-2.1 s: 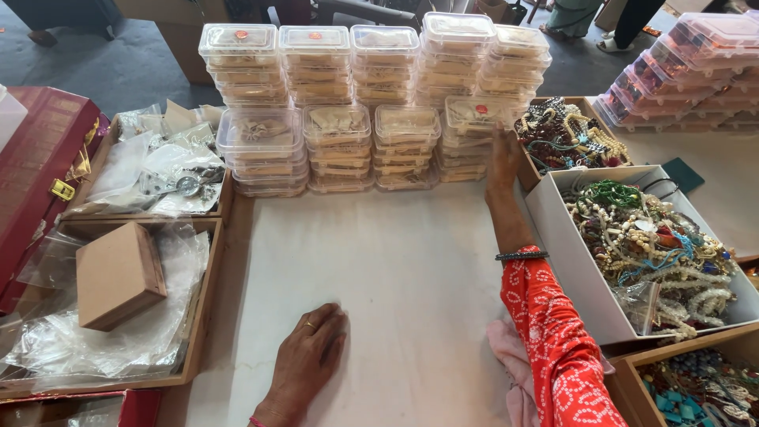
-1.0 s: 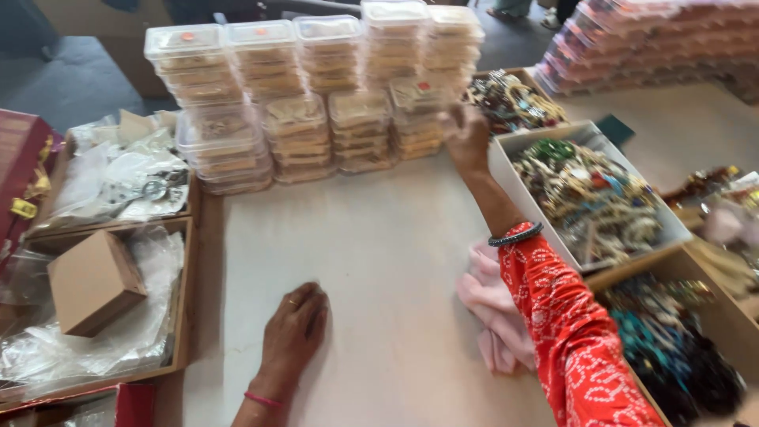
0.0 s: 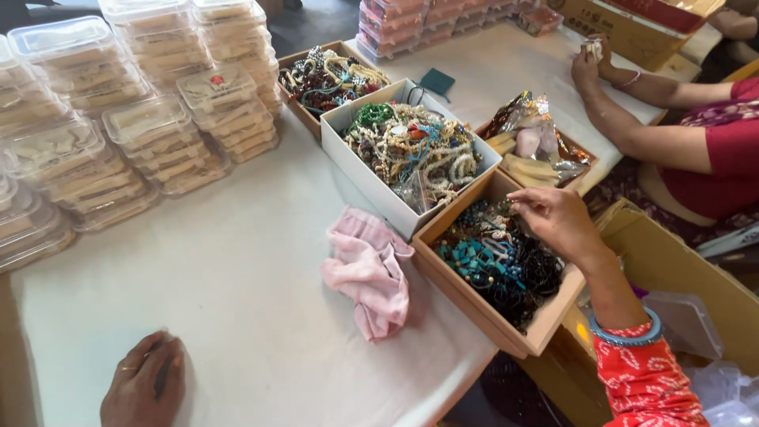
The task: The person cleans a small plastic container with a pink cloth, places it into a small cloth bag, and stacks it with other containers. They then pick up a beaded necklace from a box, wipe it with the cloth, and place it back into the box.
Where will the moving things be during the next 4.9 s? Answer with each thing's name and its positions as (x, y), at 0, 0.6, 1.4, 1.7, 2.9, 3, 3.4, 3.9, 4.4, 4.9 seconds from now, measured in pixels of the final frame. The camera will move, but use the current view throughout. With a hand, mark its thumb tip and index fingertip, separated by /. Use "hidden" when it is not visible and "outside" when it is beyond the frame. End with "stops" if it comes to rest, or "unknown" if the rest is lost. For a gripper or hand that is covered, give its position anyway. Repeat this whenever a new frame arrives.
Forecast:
thin cream bead necklace: hidden hidden hidden hidden hidden hidden (407, 131) (405, 124) (405, 83) (446, 125)
right hand: (514, 205)/(511, 193) (453, 157)/(449, 148) (478, 135)/(481, 130) (478, 131)/(471, 125) (485, 147)/(482, 144) (463, 137)/(464, 134) (406, 118)/(410, 117) (402, 124)/(409, 119) (443, 44)/(441, 42) (458, 115)/(457, 104)

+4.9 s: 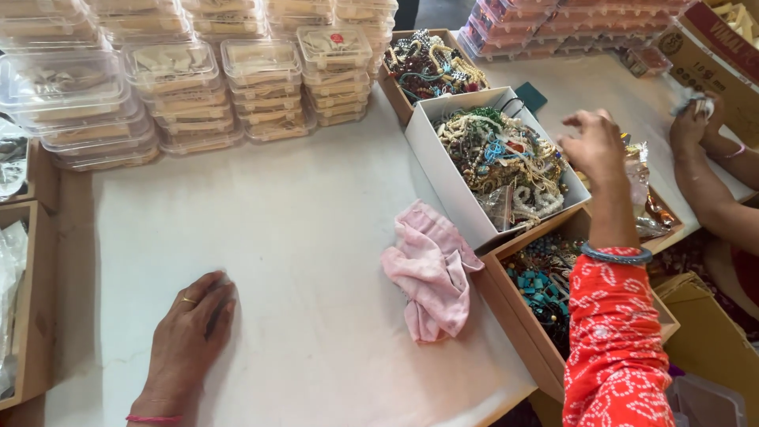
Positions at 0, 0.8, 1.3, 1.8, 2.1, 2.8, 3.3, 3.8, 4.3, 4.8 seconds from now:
thin cream bead necklace: (540, 145) (536, 118) (604, 133) (604, 182) (626, 201) (557, 212) (635, 236) (612, 210) (438, 233) (353, 249)
light blue bead necklace: (498, 149) (498, 149) (498, 149) (592, 224) (670, 220) (602, 179) (647, 182) (610, 210) (508, 248) (439, 232)
left hand: (227, 306)/(227, 287) (228, 305)/(229, 287) (227, 304)/(226, 287) (244, 295)/(243, 275) (426, 241)/(437, 219) (552, 163)/(572, 155) (531, 155)/(555, 131) (497, 262)/(507, 203) (446, 240)/(452, 222) (362, 225)/(383, 214)
right hand: (557, 138)/(559, 126) (560, 104)/(561, 106) (717, 96)/(715, 102) (681, 148)/(686, 153) (721, 164)/(728, 164) (617, 229)/(612, 218) (691, 227)/(690, 216) (665, 187)/(669, 175) (471, 240)/(462, 218) (438, 231)/(428, 216)

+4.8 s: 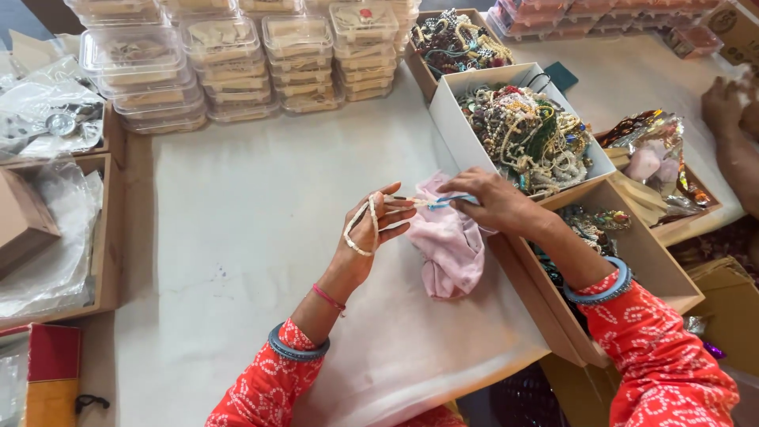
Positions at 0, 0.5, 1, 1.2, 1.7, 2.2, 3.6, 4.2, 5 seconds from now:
pink cloth: (449, 243) (449, 243) (449, 243) (449, 243) (449, 243) (449, 243) (449, 243) (439, 228) (279, 235)
thin cream bead necklace: (370, 219) (391, 227) (430, 214) (417, 219) (389, 208) (298, 224) (274, 221) (264, 233) (247, 243)
light blue bead necklace: (451, 202) (459, 196) (479, 192) (478, 192) (516, 147) (575, 134) hidden (563, 143) (563, 143)
left hand: (378, 192)/(399, 186) (397, 209)/(406, 186) (420, 229)/(450, 186) (444, 208)/(445, 176) (368, 180)/(388, 168) (291, 170)/(324, 158) (280, 174)/(283, 149) (248, 278)/(232, 247) (327, 324)/(315, 289)
right hand: (452, 206)/(444, 191) (465, 193)/(462, 186) (488, 184)/(480, 181) (490, 183)/(482, 183) (559, 117)/(550, 119) (621, 76)/(615, 80) (410, 86)/(406, 62) (417, 271)/(419, 221) (312, 243)/(278, 221)

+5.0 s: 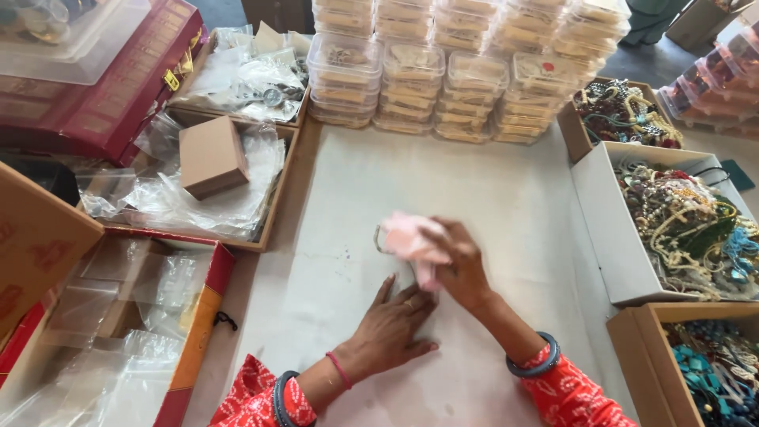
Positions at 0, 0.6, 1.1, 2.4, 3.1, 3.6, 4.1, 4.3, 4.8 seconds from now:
pink cloth: (415, 243) (384, 241) (423, 237) (450, 234) (513, 231) (513, 238) (512, 235) (472, 229) (508, 226)
thin cream bead necklace: (381, 241) (430, 232) (470, 225) (424, 258) (464, 242) (480, 234) (441, 234) (432, 246) (457, 257)
left hand: (430, 340)/(426, 304) (392, 305)/(387, 299) (419, 281)/(416, 255) (409, 274)/(408, 265) (466, 248)/(468, 244) (463, 207)/(460, 195) (420, 273)/(414, 242) (427, 301)/(424, 280) (420, 299)/(422, 285)
right hand: (438, 261)/(418, 231) (413, 288)/(398, 266) (448, 256)/(444, 245) (468, 259)/(461, 234) (506, 229)/(528, 206) (517, 251)/(506, 224) (520, 238)/(516, 212) (472, 247)/(474, 224) (511, 234)/(509, 212)

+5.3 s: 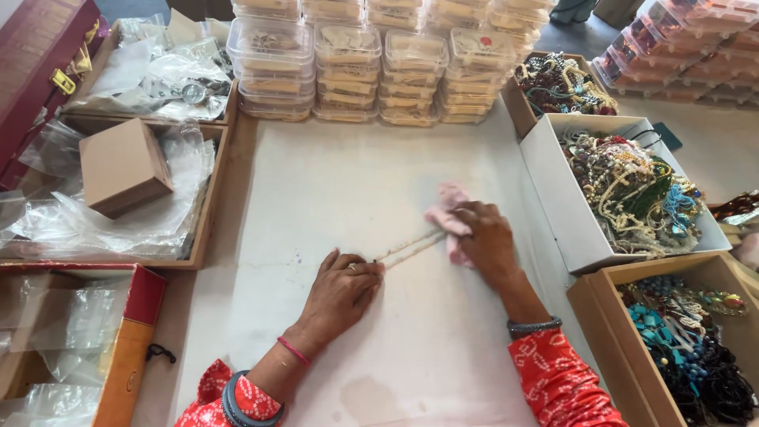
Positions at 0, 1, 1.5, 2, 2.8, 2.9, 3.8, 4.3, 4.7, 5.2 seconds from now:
pink cloth: (451, 221) (402, 230) (490, 219) (489, 218) (491, 222) (490, 221) (404, 221) (443, 216) (504, 220) (500, 217)
thin cream bead necklace: (410, 247) (445, 234) (415, 257) (375, 265) (443, 234) (449, 235) (452, 217) (474, 214) (431, 236) (389, 253)
left hand: (374, 287)/(379, 279) (369, 286)/(374, 278) (370, 264)/(371, 249) (436, 249)/(433, 244) (396, 262)/(398, 230) (416, 273)/(416, 236) (398, 273)/(400, 265) (398, 270)/(399, 264) (396, 254)/(388, 256) (461, 229)/(459, 222)
right hand: (458, 238)/(446, 217) (411, 275)/(400, 251) (494, 220)/(499, 210) (489, 222)/(495, 217) (491, 213)/(497, 210) (493, 209)/(499, 206) (433, 256)/(422, 232) (444, 261)/(423, 236) (505, 225)/(508, 214) (492, 226)/(495, 212)

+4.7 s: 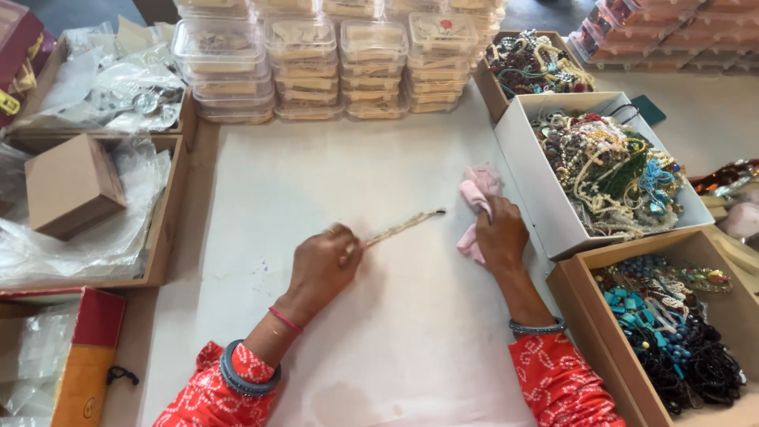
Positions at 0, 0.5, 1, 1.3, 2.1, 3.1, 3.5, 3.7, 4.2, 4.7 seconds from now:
pink cloth: (478, 205) (473, 203) (438, 209) (408, 223) (460, 216) (486, 240) stops
thin cream bead necklace: (401, 228) (364, 247) (383, 238) (376, 239) (382, 240) (381, 243) (385, 253) (387, 252) (395, 240) (366, 239)
left hand: (366, 249)/(359, 252) (435, 217)/(433, 210) (361, 252)/(360, 247) (358, 255)/(360, 250) (364, 247)/(363, 237) (353, 233)/(349, 233) (371, 252)/(372, 215) (391, 264)/(394, 224) (378, 246)/(383, 258) (341, 212)/(358, 197)
right hand: (480, 210)/(484, 199) (467, 212)/(469, 197) (441, 226)/(428, 206) (429, 246)/(411, 233) (458, 226)/(456, 202) (407, 240)/(407, 239) (402, 247)/(403, 241) (400, 250)/(401, 242) (412, 238)/(414, 231) (395, 256)/(395, 247)

